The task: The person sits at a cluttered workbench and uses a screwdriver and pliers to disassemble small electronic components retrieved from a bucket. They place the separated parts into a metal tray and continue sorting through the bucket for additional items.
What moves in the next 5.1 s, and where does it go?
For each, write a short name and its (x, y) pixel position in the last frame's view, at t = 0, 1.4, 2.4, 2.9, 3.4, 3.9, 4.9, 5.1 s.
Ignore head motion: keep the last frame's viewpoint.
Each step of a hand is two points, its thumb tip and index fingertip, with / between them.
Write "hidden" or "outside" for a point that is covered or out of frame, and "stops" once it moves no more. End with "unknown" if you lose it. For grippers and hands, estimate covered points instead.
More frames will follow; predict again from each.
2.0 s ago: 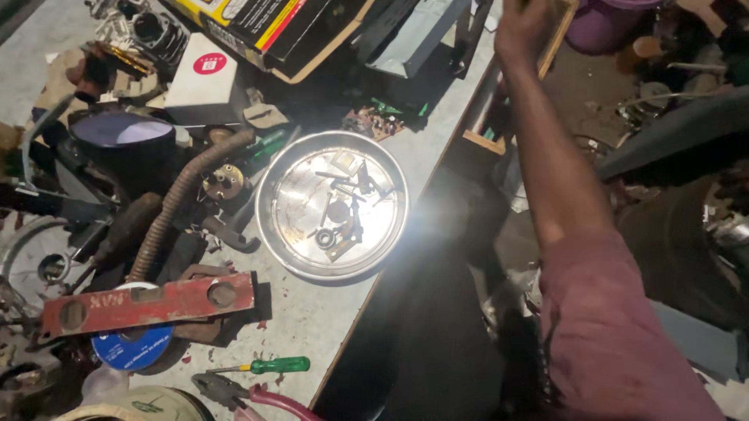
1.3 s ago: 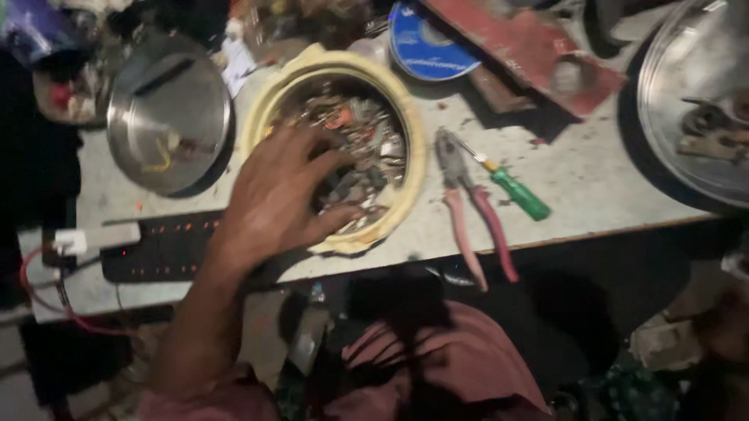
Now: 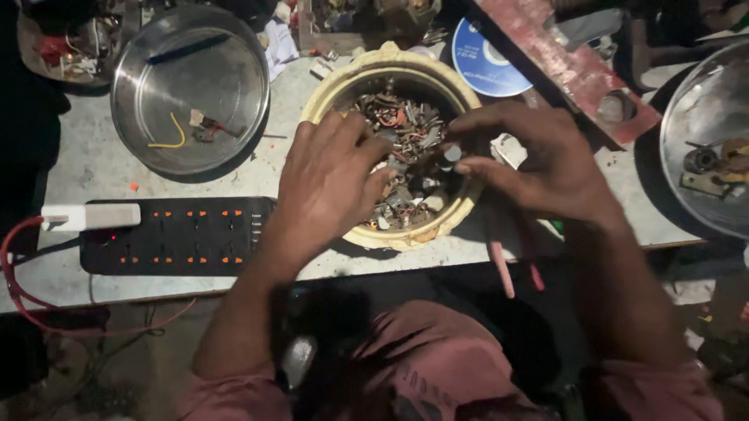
small grey metal cylinder: (451, 156) outside (725, 130) (721, 137) stops
left hand: (388, 176)/(386, 146) (414, 127)/(415, 85) (416, 167)/(432, 145) (391, 139)/(396, 117) (373, 148)/(380, 126) (399, 125)/(418, 114) (394, 159)/(400, 143) (386, 160)/(407, 146)
right hand: (462, 170)/(457, 129) outside outside (490, 153)/(462, 125) (467, 157)/(451, 140) (547, 203)/(530, 159) (444, 130)/(445, 126) (458, 136)/(433, 109)

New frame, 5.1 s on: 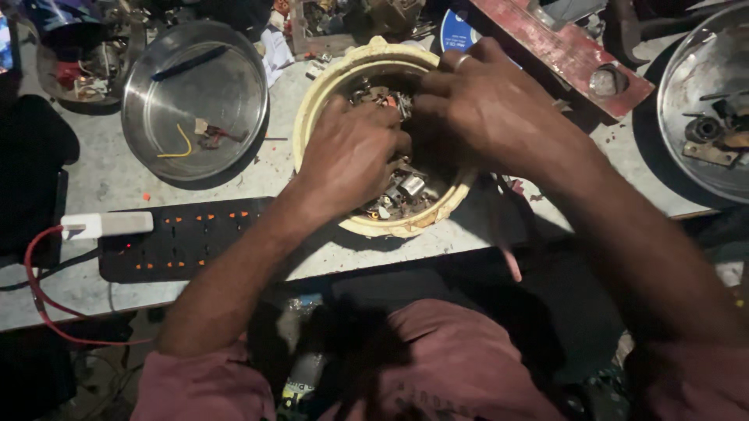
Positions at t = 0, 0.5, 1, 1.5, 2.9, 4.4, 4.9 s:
left hand: (380, 165)/(398, 150) (391, 165)/(393, 150) (387, 174)/(405, 158) (382, 179)/(411, 158) (375, 127)/(384, 110) (386, 97)/(418, 48) (336, 263)/(329, 255)
right hand: (444, 136)/(419, 112) (430, 122)/(421, 106) (452, 112)/(435, 78) (470, 90)/(459, 79) outside outside (488, 224)/(472, 184)

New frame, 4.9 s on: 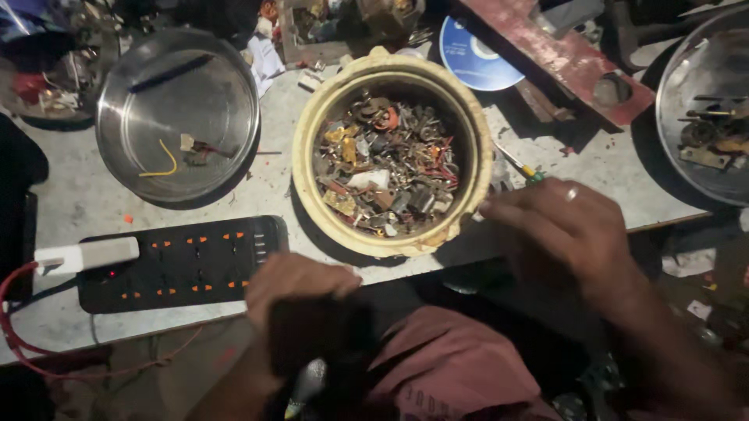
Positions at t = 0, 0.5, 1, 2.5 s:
small brown bracket with hole: hidden hidden (444, 144) (511, 138)
left hand: (352, 281)/(345, 273) (393, 282)/(384, 287) (355, 256)/(355, 247) (439, 123)/(435, 96)
right hand: (506, 240)/(492, 201) (382, 195)/(378, 172) (461, 140)/(457, 137) (535, 144)/(521, 127)

